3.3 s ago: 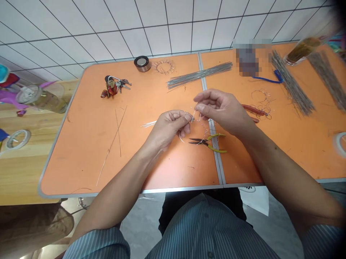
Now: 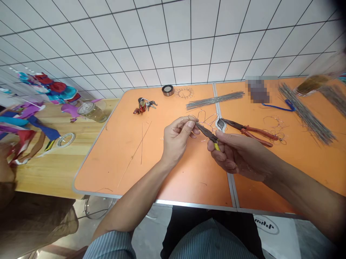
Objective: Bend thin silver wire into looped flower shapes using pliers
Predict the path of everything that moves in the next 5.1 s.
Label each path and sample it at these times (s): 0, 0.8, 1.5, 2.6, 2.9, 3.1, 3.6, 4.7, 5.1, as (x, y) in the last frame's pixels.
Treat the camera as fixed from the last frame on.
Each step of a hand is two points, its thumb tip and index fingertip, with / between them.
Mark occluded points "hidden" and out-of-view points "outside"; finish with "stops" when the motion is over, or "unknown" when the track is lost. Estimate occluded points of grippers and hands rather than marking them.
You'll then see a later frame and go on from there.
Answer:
looped silver wire flower: (204, 124) (205, 123) (205, 123) (205, 123) (205, 123) (206, 125) (202, 124) (209, 140) (213, 142)
yellow-handled needle-nose pliers: (212, 137) (212, 138) (212, 138) (213, 138) (213, 138) (213, 139) (209, 139) (235, 104) (222, 115)
left hand: (197, 120)/(197, 123) (196, 120)/(197, 123) (196, 119)/(197, 123) (197, 120)/(197, 124) (198, 120)/(197, 125) (199, 121)/(198, 126) (198, 119)/(195, 127) (209, 129)/(203, 136) (212, 133)/(209, 139)
right hand: (212, 131)/(210, 149) (212, 130)/(209, 150) (213, 131)/(207, 150) (212, 133)/(208, 149) (213, 132)/(209, 149) (212, 132)/(209, 149) (208, 133)/(206, 149) (221, 117)/(227, 118) (210, 132)/(216, 127)

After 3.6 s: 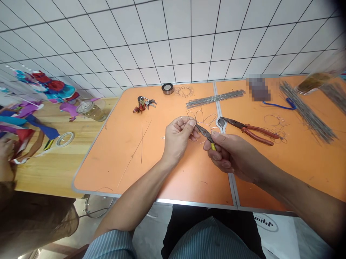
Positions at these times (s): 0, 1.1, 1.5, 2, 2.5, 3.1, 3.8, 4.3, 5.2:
looped silver wire flower: (203, 122) (210, 138) (214, 141) (216, 142) (217, 142) (216, 143) (218, 141) stops
yellow-handled needle-nose pliers: (210, 138) (237, 103) (223, 114) (225, 114) (227, 113) (219, 123) (219, 122) (220, 121) (225, 118)
left hand: (199, 117)/(195, 126) (210, 127)/(204, 135) (213, 131)/(210, 137) (213, 133)/(210, 138) (210, 132)/(208, 137) (210, 132)/(207, 138) (214, 135)/(210, 137) (214, 135)/(208, 138) (212, 136)/(211, 138)
right hand: (209, 131)/(207, 147) (222, 115)/(228, 116) (211, 131)/(217, 126) (213, 130)/(218, 125) (213, 126)/(220, 121) (209, 137)/(212, 132) (210, 134)/(211, 131) (211, 131)/(212, 131) (214, 127)/(217, 128)

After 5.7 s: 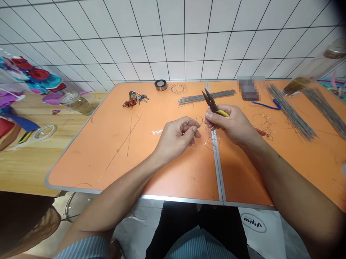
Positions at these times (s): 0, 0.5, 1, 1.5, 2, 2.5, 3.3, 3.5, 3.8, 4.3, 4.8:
yellow-handled needle-nose pliers: (214, 107) (213, 108) (211, 109) (211, 110) (209, 110) (211, 109) (209, 112) (211, 110) (210, 112) (212, 109) (211, 109)
left hand: (197, 129)/(199, 130) (198, 130)/(200, 131) (198, 131)/(197, 131) (196, 130)/(194, 131) (197, 130)/(195, 132) (199, 128)/(196, 130) (202, 129)/(194, 133) (203, 132)/(194, 135) (204, 133)/(194, 137) (202, 131)/(198, 133) (200, 126)/(196, 133)
right hand: (202, 116)/(208, 120) (200, 116)/(206, 120) (203, 117)/(202, 118) (201, 121)/(203, 118) (199, 121)/(202, 119) (199, 120)/(203, 118) (197, 125)/(200, 121) (198, 127)/(202, 120) (197, 128)/(201, 121) (197, 124)/(202, 119) (198, 124)/(202, 118)

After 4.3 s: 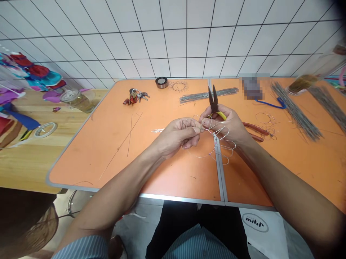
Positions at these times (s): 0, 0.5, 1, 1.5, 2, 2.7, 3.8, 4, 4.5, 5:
looped silver wire flower: (211, 133) (211, 134) (209, 135) (206, 131) (201, 136) stops
yellow-handled needle-nose pliers: (215, 107) (214, 107) (211, 112) (212, 108) (209, 111) (207, 114) stops
left hand: (205, 130)/(200, 132) (203, 125)/(198, 132) (202, 129)/(198, 135) (197, 121)/(194, 126) (197, 123)/(193, 125) (196, 126)/(195, 125) (201, 124)/(195, 123) (200, 124)/(195, 121) (201, 123)/(196, 127) (199, 123)/(195, 120)
right hand: (200, 123)/(204, 117) (200, 123)/(204, 117) (199, 125)/(202, 120) (210, 104)/(205, 115) (197, 124)/(202, 122) (193, 129)/(201, 124) stops

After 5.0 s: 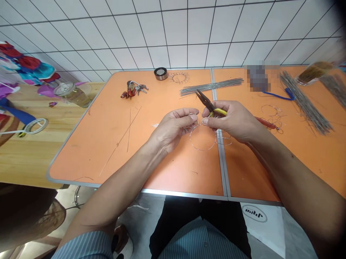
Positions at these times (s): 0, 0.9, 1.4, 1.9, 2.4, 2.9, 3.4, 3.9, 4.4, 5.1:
looped silver wire flower: (203, 132) (203, 133) (202, 131) (198, 114) (198, 114) (198, 114) (198, 115) stops
yellow-handled needle-nose pliers: (210, 106) (209, 110) (210, 107) (217, 118) (206, 127) (204, 126) stops
left hand: (202, 116)/(198, 113) (200, 118)/(194, 122) (199, 114)/(193, 120) (191, 105)/(184, 112) (189, 104)/(183, 110) (190, 104)/(184, 110) (191, 104)/(183, 109) stops
right hand: (198, 123)/(204, 118) (197, 125)/(204, 120) (196, 115)/(205, 121) (218, 107)/(211, 124) (206, 124)/(203, 137) (203, 123)/(201, 137) (203, 123)/(201, 137) (202, 123)/(202, 138) (204, 123)/(203, 138) (202, 124)/(208, 140)

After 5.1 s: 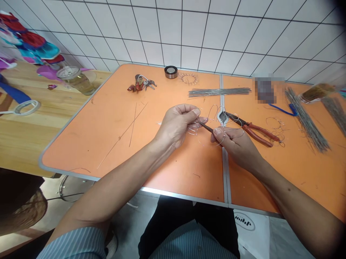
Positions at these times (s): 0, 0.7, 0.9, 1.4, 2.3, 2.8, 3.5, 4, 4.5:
yellow-handled needle-nose pliers: (212, 131) (213, 130) (213, 130) (211, 131) (211, 130) (212, 131) (212, 131) (212, 130) (229, 129)
right hand: (212, 128)/(215, 145) (213, 127)/(211, 142) (213, 127)/(210, 141) (212, 129)/(211, 143) (214, 131)/(217, 143) (214, 132)/(220, 144) (213, 132)/(219, 144) (214, 132)/(217, 143) (230, 129)/(230, 141)

